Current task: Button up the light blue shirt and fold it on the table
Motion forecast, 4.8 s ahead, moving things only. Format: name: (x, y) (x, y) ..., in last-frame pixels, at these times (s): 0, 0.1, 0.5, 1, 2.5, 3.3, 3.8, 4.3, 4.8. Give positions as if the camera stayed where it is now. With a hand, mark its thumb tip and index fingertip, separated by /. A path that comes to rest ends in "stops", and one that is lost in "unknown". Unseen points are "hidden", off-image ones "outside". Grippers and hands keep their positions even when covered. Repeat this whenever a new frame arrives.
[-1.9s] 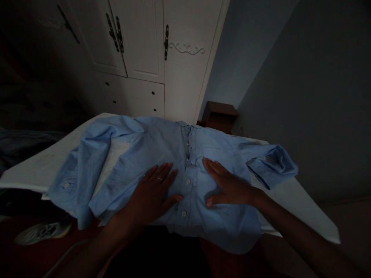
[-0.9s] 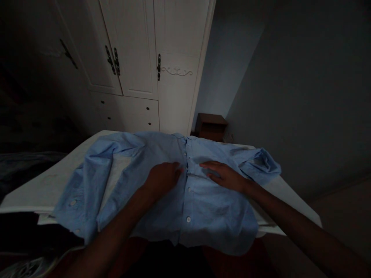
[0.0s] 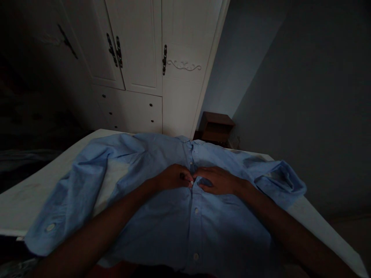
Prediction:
left hand: (192, 187)/(193, 184) (192, 186)/(192, 183) (193, 183)/(195, 183) (192, 181)/(196, 181) (195, 182)/(197, 179) (194, 186)/(199, 177) (198, 190)/(199, 178) (194, 186)/(199, 171) (193, 185)/(196, 169)
right hand: (199, 185)/(191, 181) (198, 185)/(193, 182) (198, 183)/(195, 184) stops

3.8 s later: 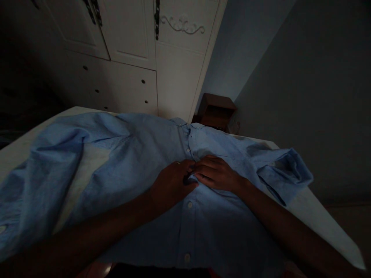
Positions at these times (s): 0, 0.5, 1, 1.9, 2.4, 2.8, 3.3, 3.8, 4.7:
left hand: (194, 180)/(195, 167) (189, 176)/(195, 160) (187, 176)/(192, 157) (187, 175)/(191, 161) (186, 174)/(189, 159) (188, 175)/(191, 161) (190, 174)/(190, 162) (188, 169)/(188, 160) (188, 172)/(189, 154)
right hand: (196, 174)/(194, 175) (196, 176)/(190, 176) (195, 177)/(193, 174) (196, 175)/(194, 171) (194, 178)/(195, 180) (191, 181)/(193, 180) (193, 175)/(194, 179) (194, 177)/(195, 178) (191, 175)/(198, 174)

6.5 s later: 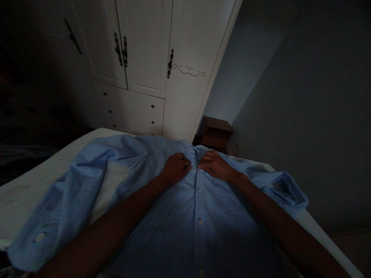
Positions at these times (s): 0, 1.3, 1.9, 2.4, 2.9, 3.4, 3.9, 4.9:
left hand: (192, 168)/(190, 165) (195, 168)/(198, 172) stops

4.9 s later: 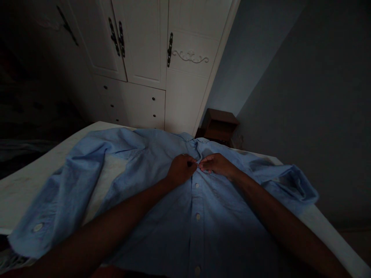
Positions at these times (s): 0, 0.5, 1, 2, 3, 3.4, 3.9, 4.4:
left hand: (195, 164)/(197, 165) (196, 162)/(198, 165) (194, 162)/(196, 165) (197, 170)/(192, 155) (189, 147)/(190, 148) (192, 148)/(193, 149) stops
right hand: (199, 167)/(199, 168) (201, 166)/(200, 167) (201, 167)/(200, 168) (203, 171)/(205, 156) (198, 148)/(195, 150) stops

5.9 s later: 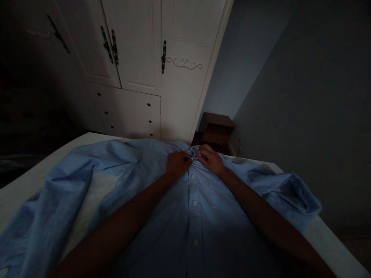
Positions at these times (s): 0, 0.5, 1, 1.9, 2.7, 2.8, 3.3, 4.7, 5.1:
light blue button-up shirt: (194, 219) (193, 219) (193, 220) (193, 219) (193, 219) (193, 219) (194, 218) (191, 262) (191, 262)
left hand: (190, 159)/(191, 158) (190, 159)/(192, 158) (189, 158)/(191, 157) (189, 156)/(191, 158) (187, 158)/(188, 158) (187, 158)/(188, 157) (189, 161)/(187, 157) outside/(132, 267) (174, 205)/(177, 187)
right hand: (194, 158)/(194, 156) (195, 156)/(194, 158) (195, 158)/(195, 160) (194, 161)/(194, 163) (192, 160)/(194, 162) (190, 160)/(195, 163) (191, 157)/(197, 161) outside (215, 212)/(202, 195)

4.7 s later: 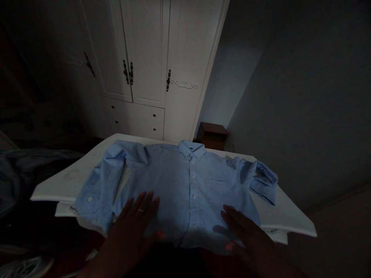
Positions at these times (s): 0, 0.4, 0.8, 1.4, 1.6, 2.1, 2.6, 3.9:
left hand: (159, 231)/(159, 200) (182, 167)/(183, 160) (188, 153)/(193, 148) (191, 152)/(192, 152) (192, 151)/(193, 151) (192, 153)/(195, 152) (193, 154)/(194, 156) (190, 152)/(192, 155)
right hand: (229, 243)/(222, 213) (206, 172)/(198, 164) (196, 155)/(189, 150) (194, 156)/(193, 156) stops

